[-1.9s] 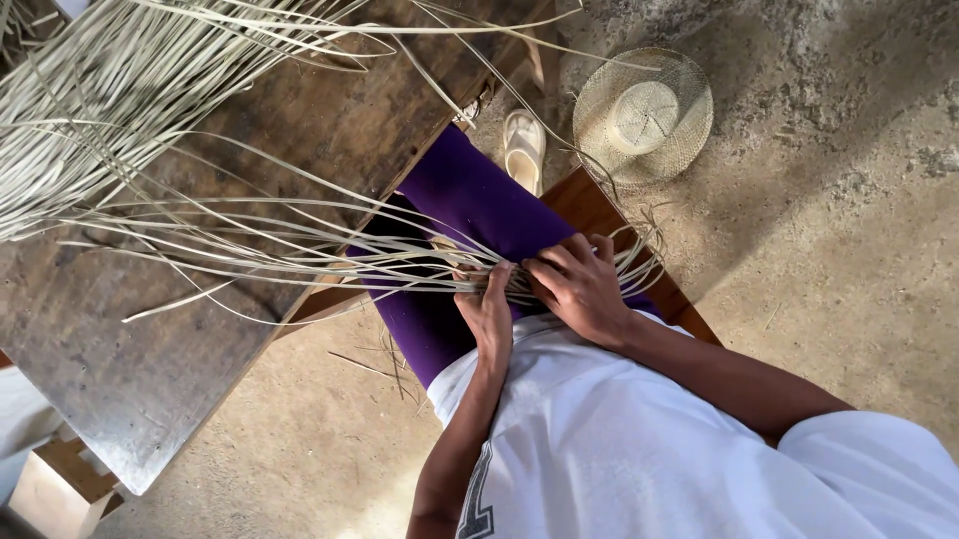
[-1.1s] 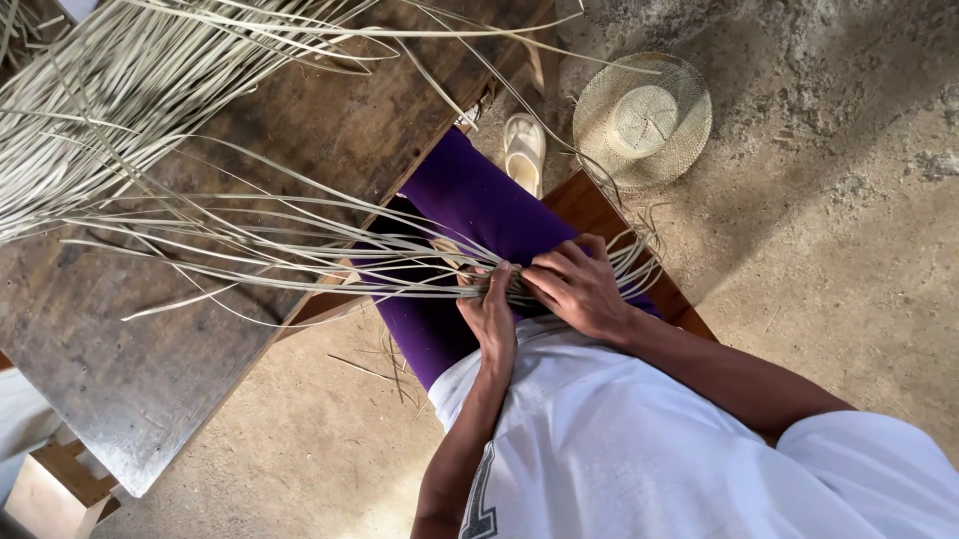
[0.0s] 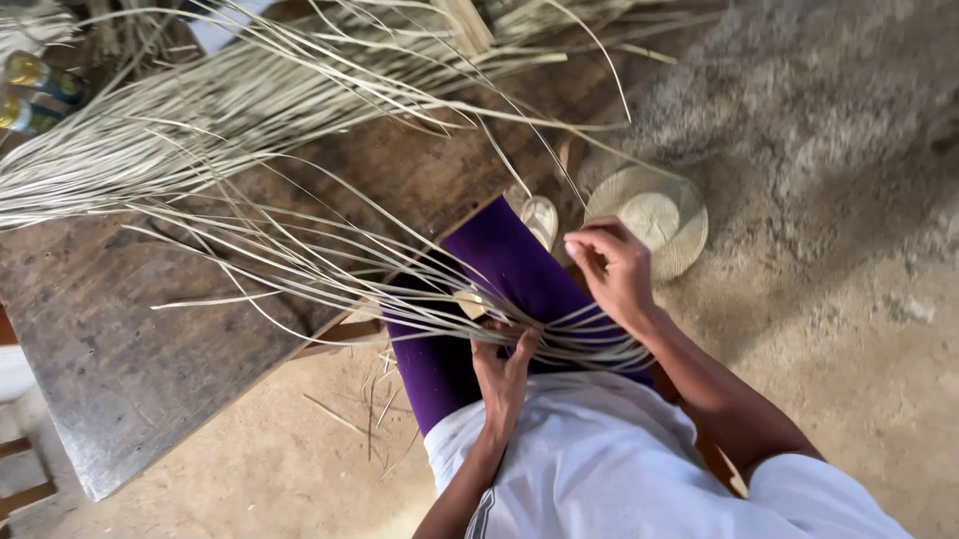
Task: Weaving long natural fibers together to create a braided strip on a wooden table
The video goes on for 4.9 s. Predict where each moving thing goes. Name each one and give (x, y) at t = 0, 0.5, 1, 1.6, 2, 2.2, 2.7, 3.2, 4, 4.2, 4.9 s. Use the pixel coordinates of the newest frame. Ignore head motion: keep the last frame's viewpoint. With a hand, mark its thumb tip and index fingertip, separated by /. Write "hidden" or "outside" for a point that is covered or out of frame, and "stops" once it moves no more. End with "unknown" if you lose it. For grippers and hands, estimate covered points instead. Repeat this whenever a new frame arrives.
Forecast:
partly woven bunch of fibers: (417, 296) (357, 289) stops
single fiber strand: (611, 67) (589, 54) (482, 186) (427, 384) (408, 415) (390, 412) (392, 425) (431, 428) (406, 469) (446, 455) (415, 413)
left hand: (533, 330)/(520, 333) (484, 392)/(471, 369) (480, 346)/(488, 328) (375, 438)/(385, 434) (319, 505)/(330, 496) (308, 521)/(329, 508) (468, 374)/(473, 364) (494, 435)/(473, 427) (433, 457)/(444, 446) (454, 445)/(468, 441) (432, 408)/(438, 400)
right hand: (566, 241)/(564, 237) (617, 127)/(611, 132) (513, 325)/(511, 330) (497, 327)/(505, 339) (514, 323)/(520, 333) (524, 321)/(529, 320) (480, 338)/(482, 326) (446, 410)/(433, 409) (463, 434)/(452, 426) (478, 434)/(457, 414) (488, 323)/(474, 316)

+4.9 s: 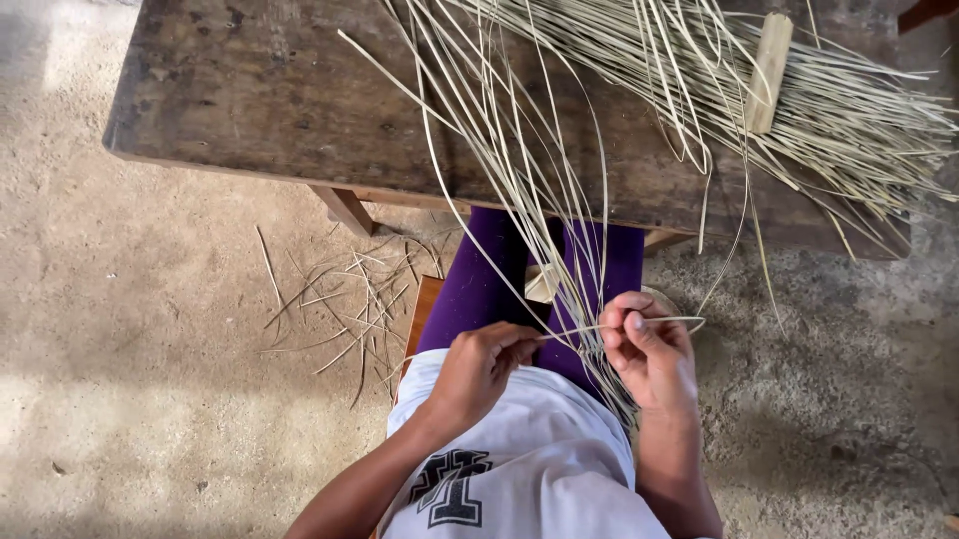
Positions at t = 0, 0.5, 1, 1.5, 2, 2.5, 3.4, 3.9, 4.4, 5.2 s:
single fiber strand: (557, 335) (234, 290) (294, 126) outside outside outside stops
small bunch of loose fiber strands: (667, 67) (667, 67) (667, 67) (667, 67) (667, 67) (667, 67) (667, 67) (697, 41) (674, 46) (671, 54)
left hand: (541, 342)/(545, 340) (105, 261)/(124, 254) outside (326, 46)/(331, 42) (246, 86)/(280, 74) (285, 14)/(320, 14) (501, 98)/(517, 100) (735, 185)/(746, 181) (695, 154)/(717, 152) (740, 215)/(744, 220)
right hand: (631, 317)/(618, 304) (716, 330)/(712, 303) (763, 305)/(777, 294) (715, 349)/(712, 338) (710, 327)/(708, 315) (770, 309)/(778, 295) (751, 105)/(751, 107) (764, 209)/(756, 206) (868, 236)/(865, 226) (780, 190)/(781, 179)

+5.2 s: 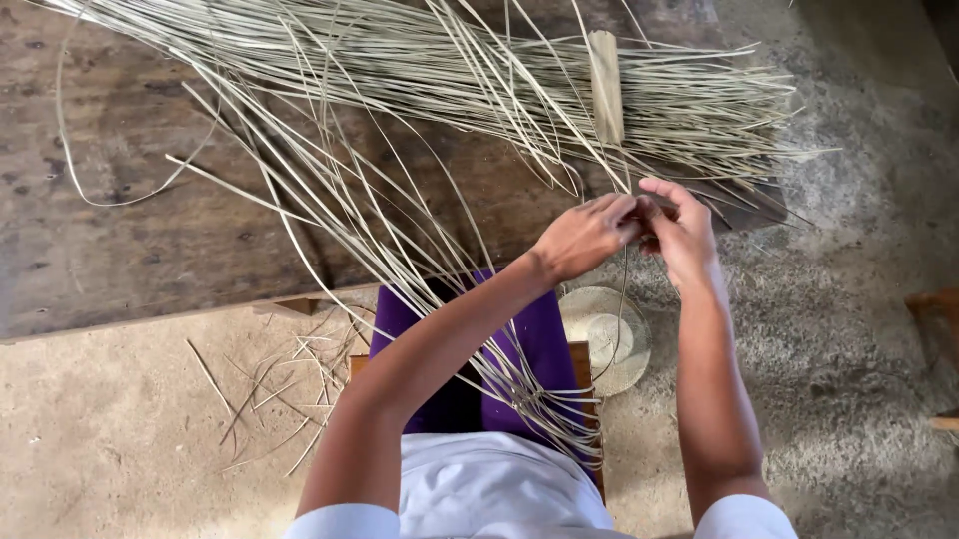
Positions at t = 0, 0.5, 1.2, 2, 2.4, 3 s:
small bunch of loose fiber strands: (517, 90) (517, 73) (489, 47) (509, 54) (524, 44) (500, 45)
single fiber strand: hidden hidden hidden hidden (461, 155) (461, 211)
left hand: (623, 225)/(628, 229) (555, 174)/(545, 154) (556, 182)/(562, 173) (533, 212)/(525, 218) (501, 229)/(488, 230) (362, 306)/(383, 311)
right hand: (648, 196)/(647, 184) (657, 188)/(659, 181) (585, 205)/(585, 202) (547, 216)/(531, 201) (520, 202)/(506, 202) (524, 146)/(524, 150)

